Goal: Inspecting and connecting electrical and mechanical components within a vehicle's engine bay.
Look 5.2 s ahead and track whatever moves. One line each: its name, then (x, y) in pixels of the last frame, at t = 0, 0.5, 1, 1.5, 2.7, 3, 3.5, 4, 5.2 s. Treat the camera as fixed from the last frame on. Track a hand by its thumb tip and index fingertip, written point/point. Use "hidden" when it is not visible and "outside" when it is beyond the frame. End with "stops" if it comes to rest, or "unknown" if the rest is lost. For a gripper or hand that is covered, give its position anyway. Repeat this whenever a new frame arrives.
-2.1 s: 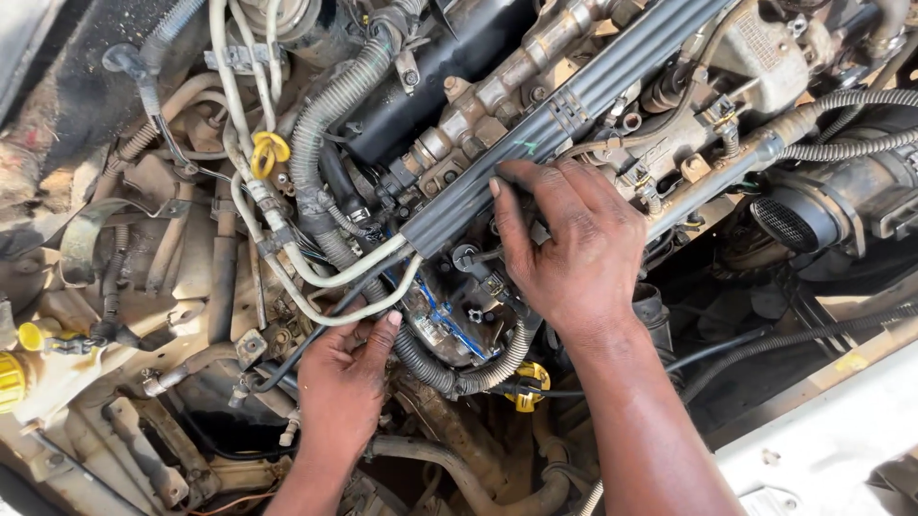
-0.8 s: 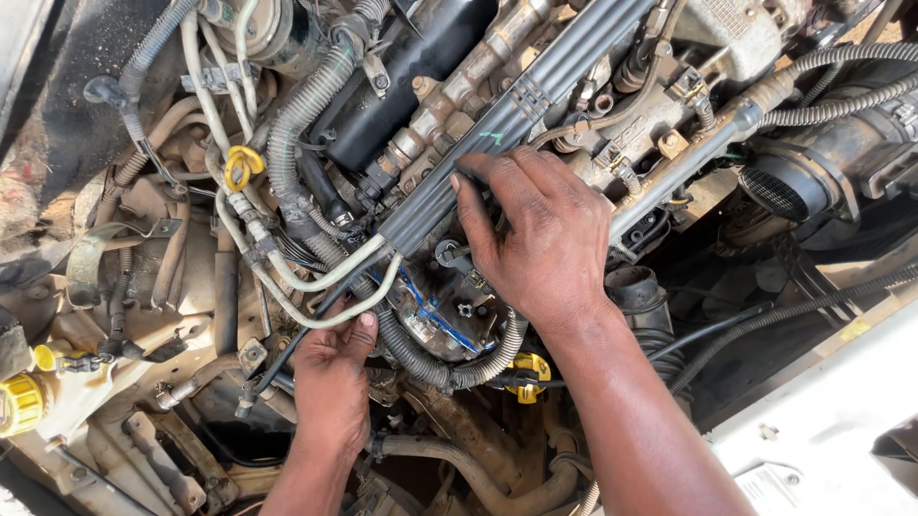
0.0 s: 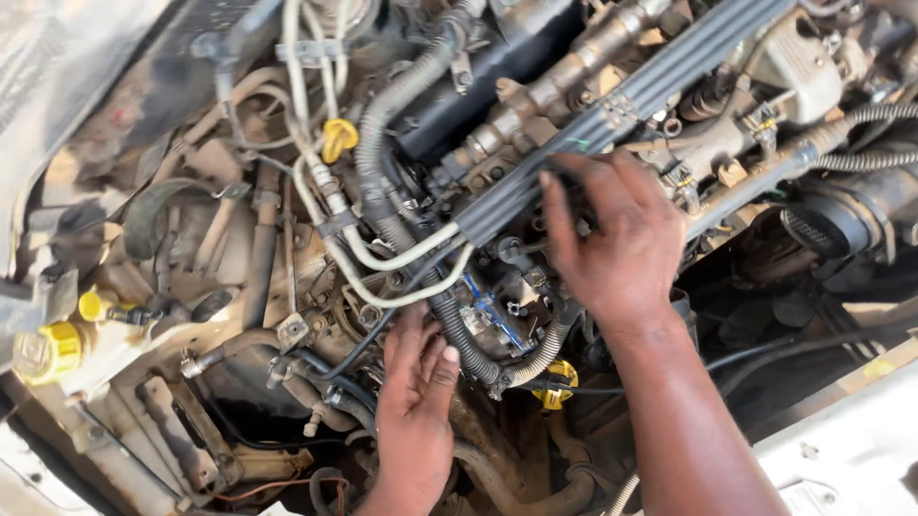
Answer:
black cable with plug connector: (545, 383) (545, 383) (545, 383) (545, 383) (559, 369) (545, 369) (590, 336) (568, 334) (587, 227)
thin grey sleeved wire: hidden hidden hidden (474, 338) (474, 338) (474, 338) (498, 310) (478, 315) (497, 345)
left hand: (452, 352)/(421, 294) (442, 413)/(448, 338) (315, 307)/(343, 277) (362, 237)/(363, 203) (465, 351)/(478, 344) (457, 370)/(465, 353) (484, 367)/(505, 341) (463, 337)/(484, 329) (479, 345)/(487, 327)
right hand: (548, 176)/(561, 159) (558, 158)/(566, 145) (547, 153)/(554, 144) (546, 136)/(541, 121) (522, 128)/(513, 120) (551, 107)/(535, 97) (544, 85)/(530, 76) (558, 86)/(549, 82) (572, 263)/(575, 245)

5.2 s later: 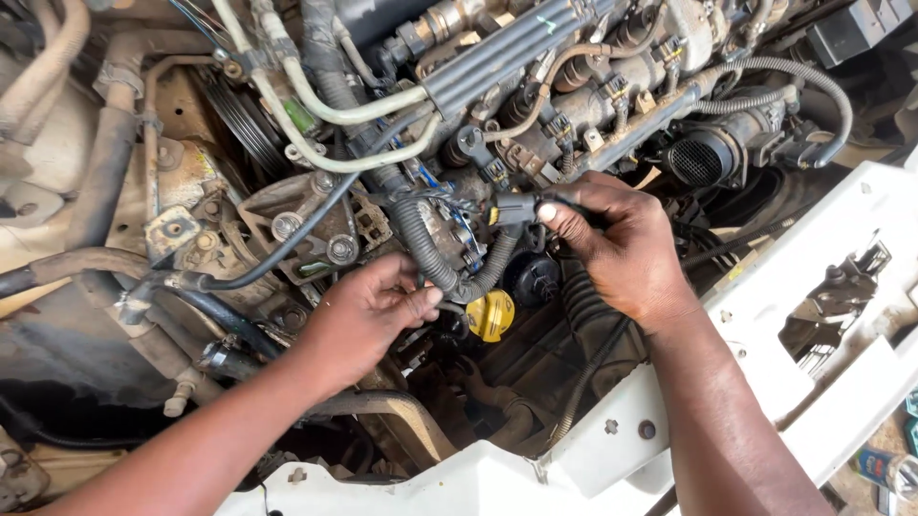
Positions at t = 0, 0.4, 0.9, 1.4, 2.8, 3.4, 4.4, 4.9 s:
black cable with plug connector: (516, 211) (536, 200) (531, 178) (545, 240) stops
thin black rubber hose with elbow end: (291, 247) (291, 247) (291, 247) (291, 247) (264, 240) (265, 267) stops
left hand: (438, 302)/(439, 290) (446, 297)/(414, 245) (433, 310)/(431, 214) (445, 306)/(427, 248) (92, 214)/(129, 191) outside outside outside
right hand: (543, 214)/(541, 201) (564, 208)/(601, 191) (547, 204)/(572, 151) (636, 176)/(648, 146) (623, 307)/(637, 311) (642, 319)/(634, 321) (619, 335)/(628, 335) (615, 332)/(627, 341)

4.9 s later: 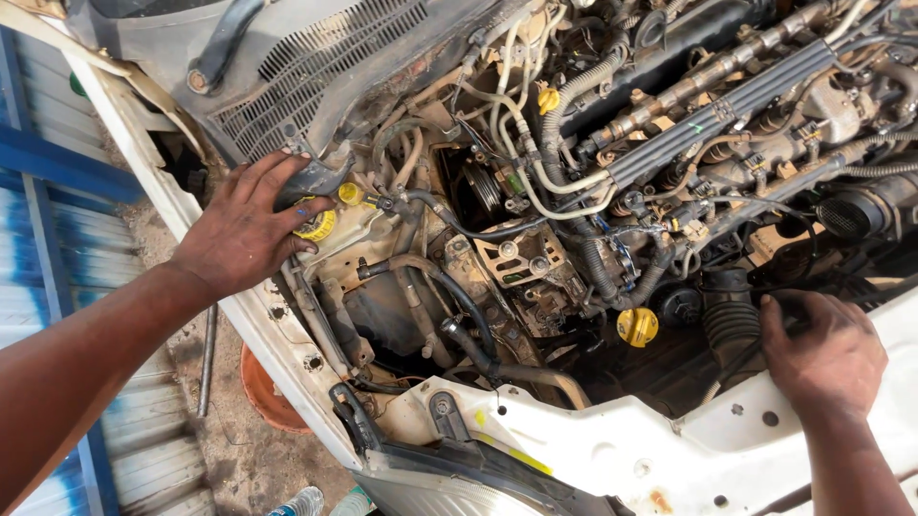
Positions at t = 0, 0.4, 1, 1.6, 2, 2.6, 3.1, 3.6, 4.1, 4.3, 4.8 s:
left hand: (309, 251)/(331, 208) (345, 268)/(362, 227) (373, 303)/(392, 275) (367, 341)/(396, 311) (293, 359)/(323, 322) (263, 374)/(307, 345) (318, 335)/(327, 288) (310, 309)/(318, 286) (323, 276)/(321, 262) (323, 277)/(321, 264) (321, 265)/(320, 251)
right hand: (771, 302)/(786, 314) (775, 293)/(788, 303) (775, 294)/(788, 301) (771, 294)/(785, 303) (762, 302)/(782, 305) (742, 302)/(773, 304) (738, 292)/(762, 298) (715, 298)/(750, 299) (713, 292)/(740, 293) stops

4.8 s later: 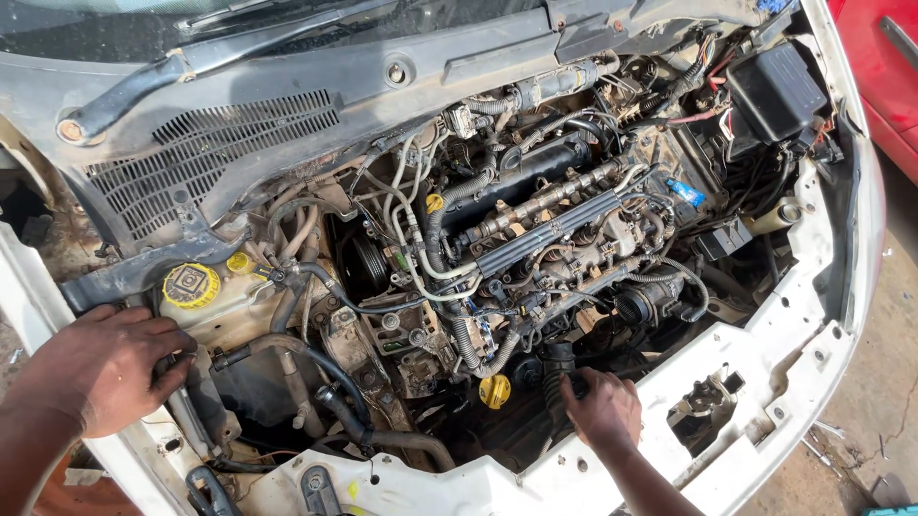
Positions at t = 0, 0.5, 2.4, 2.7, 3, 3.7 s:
left hand: (180, 368)/(177, 349) (186, 382)/(186, 361) (196, 372)/(208, 352) (185, 372)/(205, 345) (207, 355)/(222, 330) (184, 389)/(208, 356)
right hand: (562, 377)/(580, 374) (556, 234)/(560, 240) (469, 150)/(485, 141) (468, 148)/(487, 153) (473, 155)/(487, 153) (477, 149)/(477, 143)

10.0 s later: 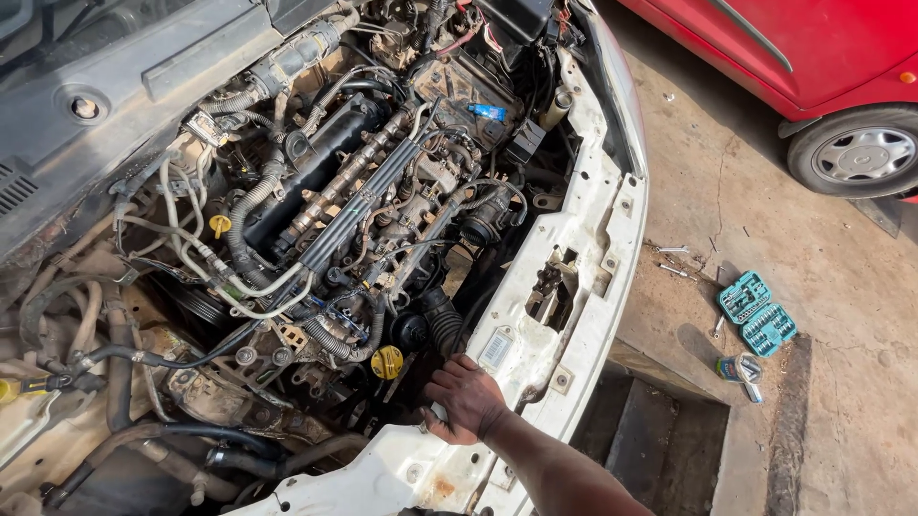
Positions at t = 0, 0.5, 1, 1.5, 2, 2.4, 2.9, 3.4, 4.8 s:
thin grey sleeved wire: hidden hidden hidden hidden hidden hidden hidden (328, 420) (339, 383)
right hand: (427, 413)/(437, 399) (426, 423)/(434, 407) (435, 441)/(442, 423) (431, 436)/(436, 423) (431, 424)/(438, 412) (421, 420)/(432, 408) (425, 395)/(433, 394) (430, 400)/(435, 400) (432, 393)/(438, 391)

